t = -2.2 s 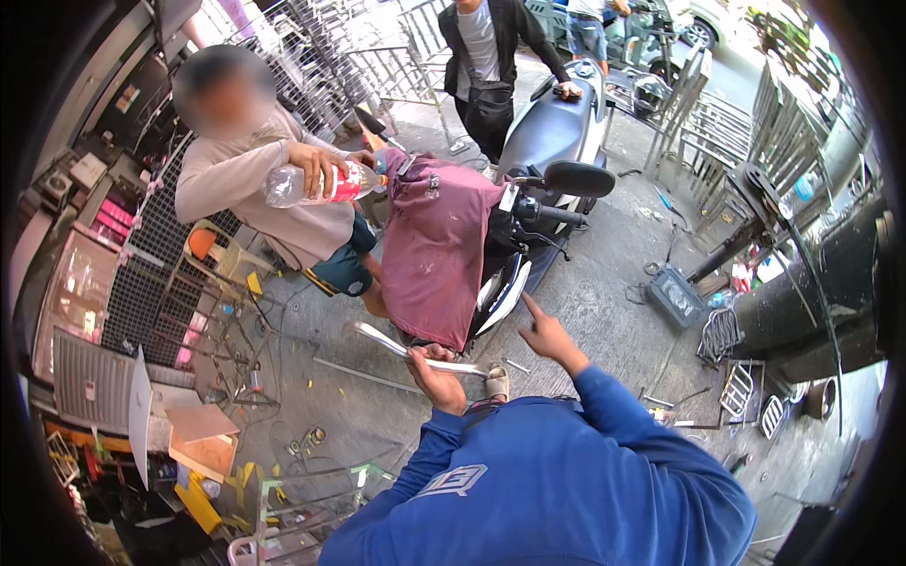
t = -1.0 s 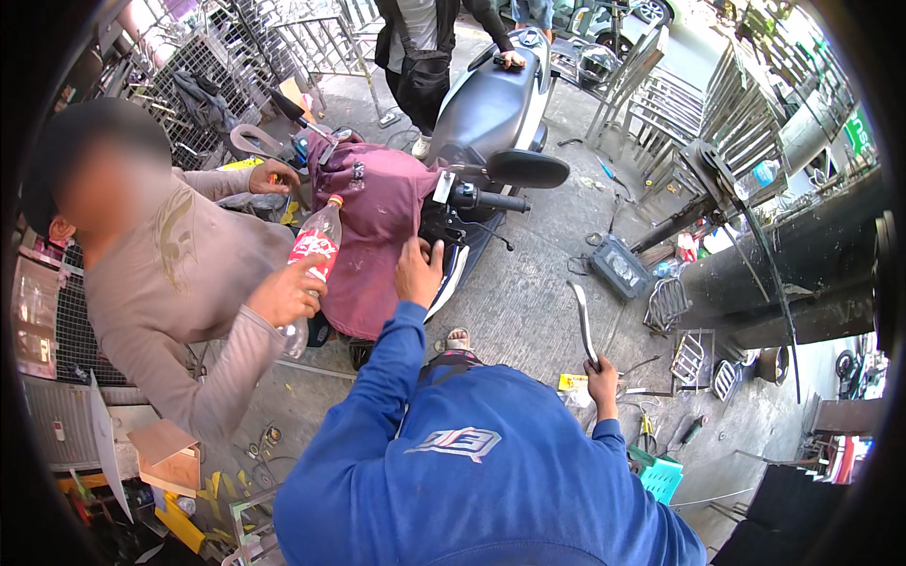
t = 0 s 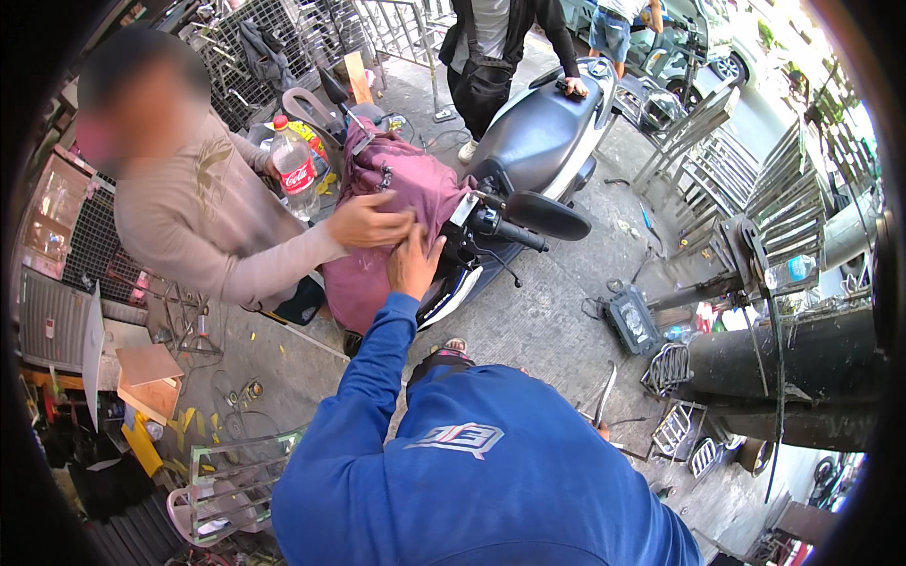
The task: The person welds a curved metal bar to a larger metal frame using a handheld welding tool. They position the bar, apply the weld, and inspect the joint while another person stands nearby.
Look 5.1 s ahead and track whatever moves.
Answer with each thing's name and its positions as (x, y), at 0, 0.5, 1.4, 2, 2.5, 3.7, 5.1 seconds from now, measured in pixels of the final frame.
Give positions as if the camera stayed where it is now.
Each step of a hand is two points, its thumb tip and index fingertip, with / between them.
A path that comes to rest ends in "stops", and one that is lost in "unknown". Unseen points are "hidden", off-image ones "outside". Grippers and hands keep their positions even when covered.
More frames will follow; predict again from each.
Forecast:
curved chrome metal bar: (604, 398) (608, 372) (622, 375) (586, 456) (581, 458) (605, 434) (567, 480)
maroon cloth: (385, 219) (392, 220) (392, 220) (392, 220) (388, 221) (394, 236) (413, 253)
left hand: (443, 240)/(431, 236) (473, 283)/(460, 282) (550, 332)/(546, 325) (455, 301)/(445, 293) (437, 270)/(429, 265) (489, 284)/(482, 281) (469, 309)/(466, 295)
right hand: (588, 420)/(592, 423) (594, 394)/(598, 396) (610, 401)/(613, 402) (567, 465)/(570, 470) (560, 470)/(565, 476) (582, 447)/(584, 449) (543, 489)/(541, 494)

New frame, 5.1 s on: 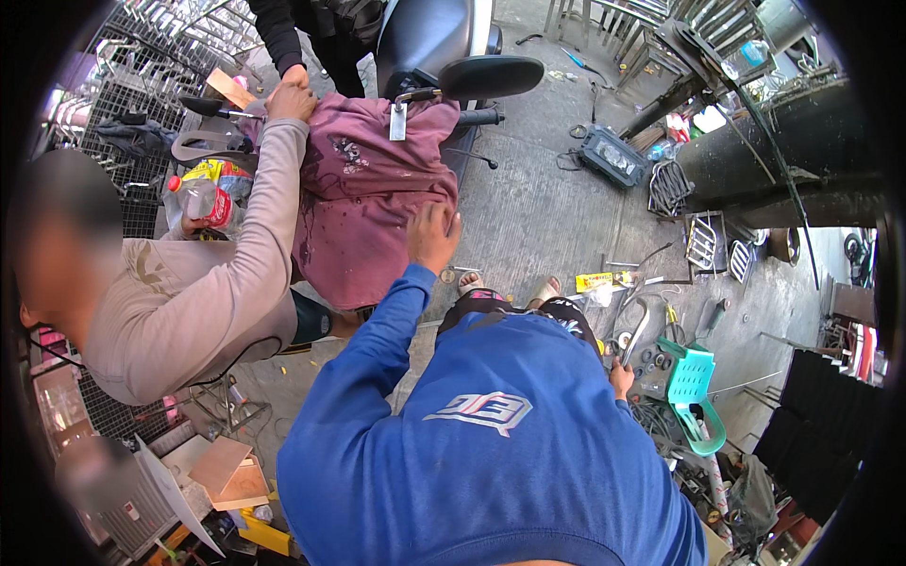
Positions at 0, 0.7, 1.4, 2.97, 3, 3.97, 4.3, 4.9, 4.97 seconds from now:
curved chrome metal bar: (636, 335) (636, 281) (657, 201) (628, 235) stops
maroon cloth: (371, 195) (438, 225) hidden hidden hidden hidden hidden hidden hidden
yellow electrode holder: (673, 317) (673, 317) (673, 317) (677, 312) (681, 311) (691, 319) (692, 290) stops
welding rod: hidden hidden hidden hidden hidden (675, 264) (695, 247) stops
left hand: (458, 219)/(447, 207) (573, 265)/(564, 258) (635, 205)/(620, 195) (629, 268)/(629, 261) (632, 271)/(632, 265) (680, 282)/(684, 282) (692, 266)/(697, 269) stops
right hand: (618, 354)/(618, 360) (625, 303)/(629, 290) (641, 378)/(642, 377) (675, 314)/(674, 318) (678, 313)/(677, 317) (693, 308)/(685, 317) (698, 292)/(686, 284) stops

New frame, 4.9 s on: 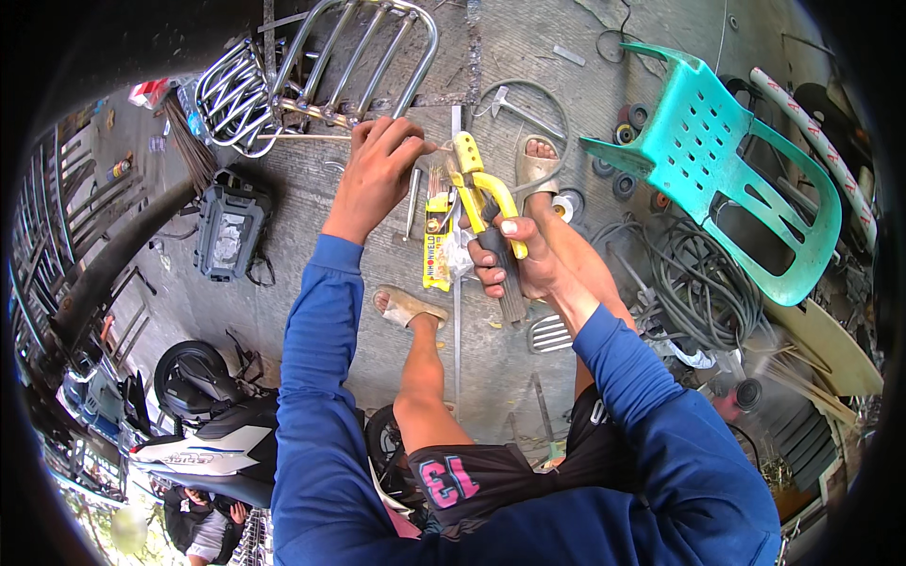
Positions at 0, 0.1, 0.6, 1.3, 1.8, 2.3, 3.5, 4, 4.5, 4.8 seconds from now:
yellow electrode holder: (484, 212) (481, 214) (485, 214) (507, 247) (531, 215) (535, 216) (471, 192) (487, 190) (431, 208) (418, 212)
welding rod: (354, 139) (353, 138) (401, 99) (461, 68) (453, 71) (453, 78) (469, 65) (495, 53) (499, 48) (491, 48)
grey ground cable with metal tip: hidden hidden hidden (384, 168) (384, 168) (384, 168) (384, 168) (384, 143) (383, 133) (388, 141)
left hand: (417, 157)/(430, 148) (416, 158)/(431, 149) (376, 138)/(364, 104) (97, 215)/(108, 116) (476, 519)/(460, 458) outside (331, 564)/(589, 413) (300, 186)/(356, 110) (377, 124)/(367, 122) (391, 126)/(383, 123)
right hand: (506, 225)/(460, 228) (506, 223)/(460, 228) (520, 217)/(487, 201) (546, 202)/(516, 186) (537, 200)/(511, 187) (526, 197)/(504, 186) (510, 190)/(512, 173) (533, 185)/(534, 167) (539, 193)/(543, 162) (538, 193)/(540, 159)

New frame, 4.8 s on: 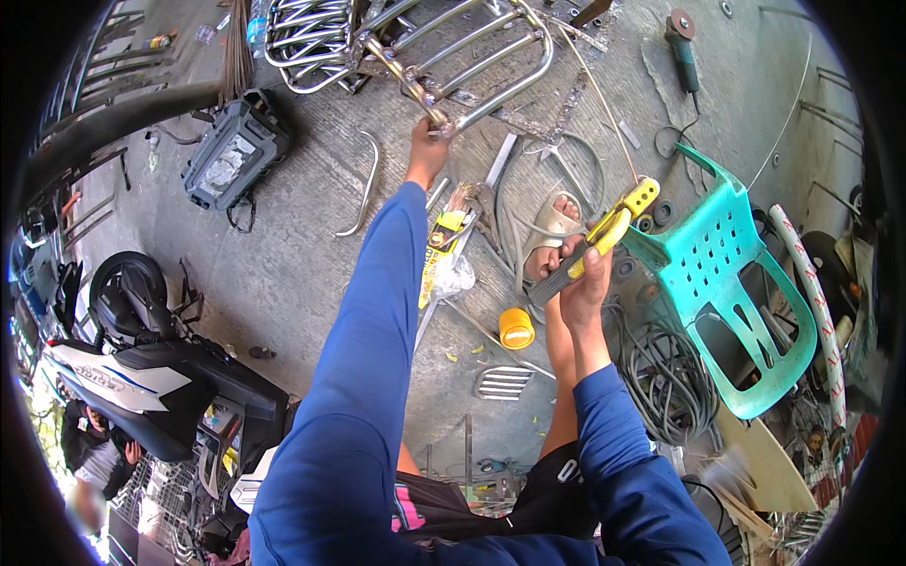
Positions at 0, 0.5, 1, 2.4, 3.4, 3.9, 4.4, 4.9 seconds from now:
yellow electrode holder: (606, 235) (631, 231) (635, 225) (642, 218) (655, 260) (582, 269) (471, 273) (603, 291)
welding rod: (602, 102) (631, 116) hidden hidden (659, 125) (563, 113) (376, 120) (568, 106)
long flat metal strip: (439, 294) (439, 294) (439, 294) (439, 294) (439, 294) (439, 294) (470, 306) (494, 315)
grey ground cable with metal tip: (436, 139) (418, 135) (405, 129) (405, 130) (405, 118) (367, 271) (391, 336) hidden
left hand: (447, 125)/(439, 118) (420, 126)/(415, 128) (411, 118)/(400, 122) (411, 121)/(405, 121) (400, 106)/(402, 103) (355, 269)/(358, 261) (402, 343)/(410, 325) (497, 299)/(477, 274)
right hand: (589, 252)/(592, 220) (562, 242)/(625, 230) (576, 239)/(635, 225) (590, 239)/(643, 229) (611, 264)/(652, 249) (535, 306)/(571, 258) (444, 326)/(464, 256) (608, 302)/(575, 276)

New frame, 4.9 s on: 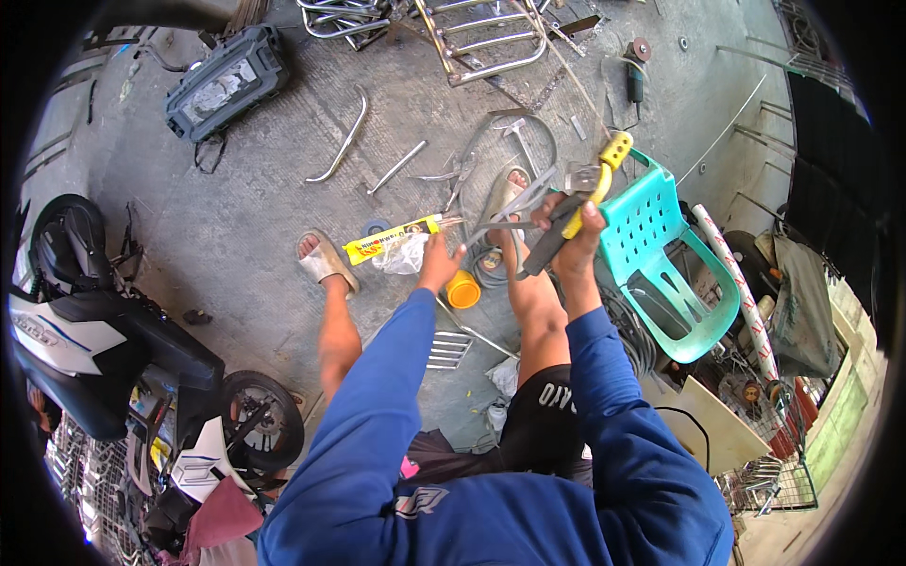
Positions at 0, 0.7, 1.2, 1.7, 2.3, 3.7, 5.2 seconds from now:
curved chrome metal bar: (348, 140) (348, 140) (348, 140) (348, 140) (348, 140) (184, 421) (263, 521)
yellow electrode holder: (583, 201) (641, 165) (631, 120) (669, 154) (684, 232) (479, 369) outside
welding rod: (573, 76) (680, 101) (647, 75) (698, 117) (715, 175) hidden outside
long flat metal strip: (456, 262) (472, 257) (466, 280) (420, 290) (416, 242) (407, 246) (407, 246)
left hand: (462, 243)/(443, 222) (480, 265)/(470, 248) (455, 284)/(453, 282) (406, 300)/(403, 300) (410, 240)/(406, 236) (201, 427)/(196, 418) (266, 521)/(254, 507)
right hand: (590, 204)/(559, 194) (674, 163)/(638, 149) (655, 107)/(632, 105) (703, 152)/(668, 143) (708, 225)/(684, 213) (432, 385)/(470, 347) outside/(539, 563)

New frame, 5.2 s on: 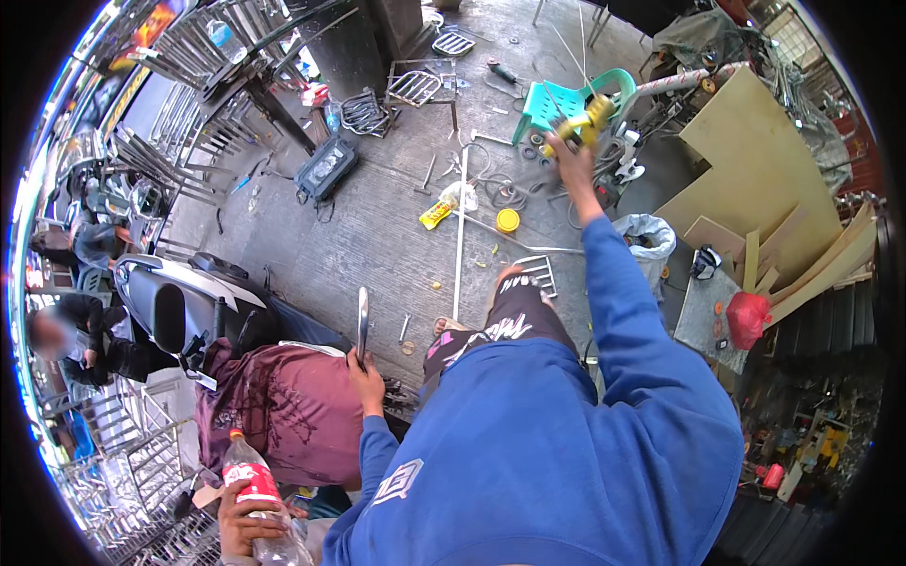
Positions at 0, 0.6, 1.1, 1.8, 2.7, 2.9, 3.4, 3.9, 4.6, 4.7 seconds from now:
curved chrome metal bar: (362, 328) (373, 245) (394, 245) (369, 224) (437, 177) (444, 166) (455, 166) stops
yellow electrode holder: (580, 125) (677, 156) (621, 46) (707, 120) (577, 74) (565, 90) (547, 104) (540, 93) stops
welding rod: (569, 54) (654, 63) outside (686, 45) (569, 63) (552, 68) hidden hidden hidden hidden
left hand: (368, 352)/(359, 348) (379, 270)/(368, 266) (406, 267)/(392, 273) (376, 242)/(366, 247) (447, 172)/(447, 173) (452, 168)/(456, 165) (460, 165)/(462, 166) (462, 165)/(464, 165) (458, 162)/(460, 162) (454, 161)/(457, 160)
right hand: (547, 138)/(565, 135) (652, 161)/(659, 155) (589, 51)/(617, 49) (677, 126)/(710, 124) (560, 77)/(574, 73) (558, 88)/(565, 83) (551, 92)/(545, 93) (540, 78)/(537, 78) stops

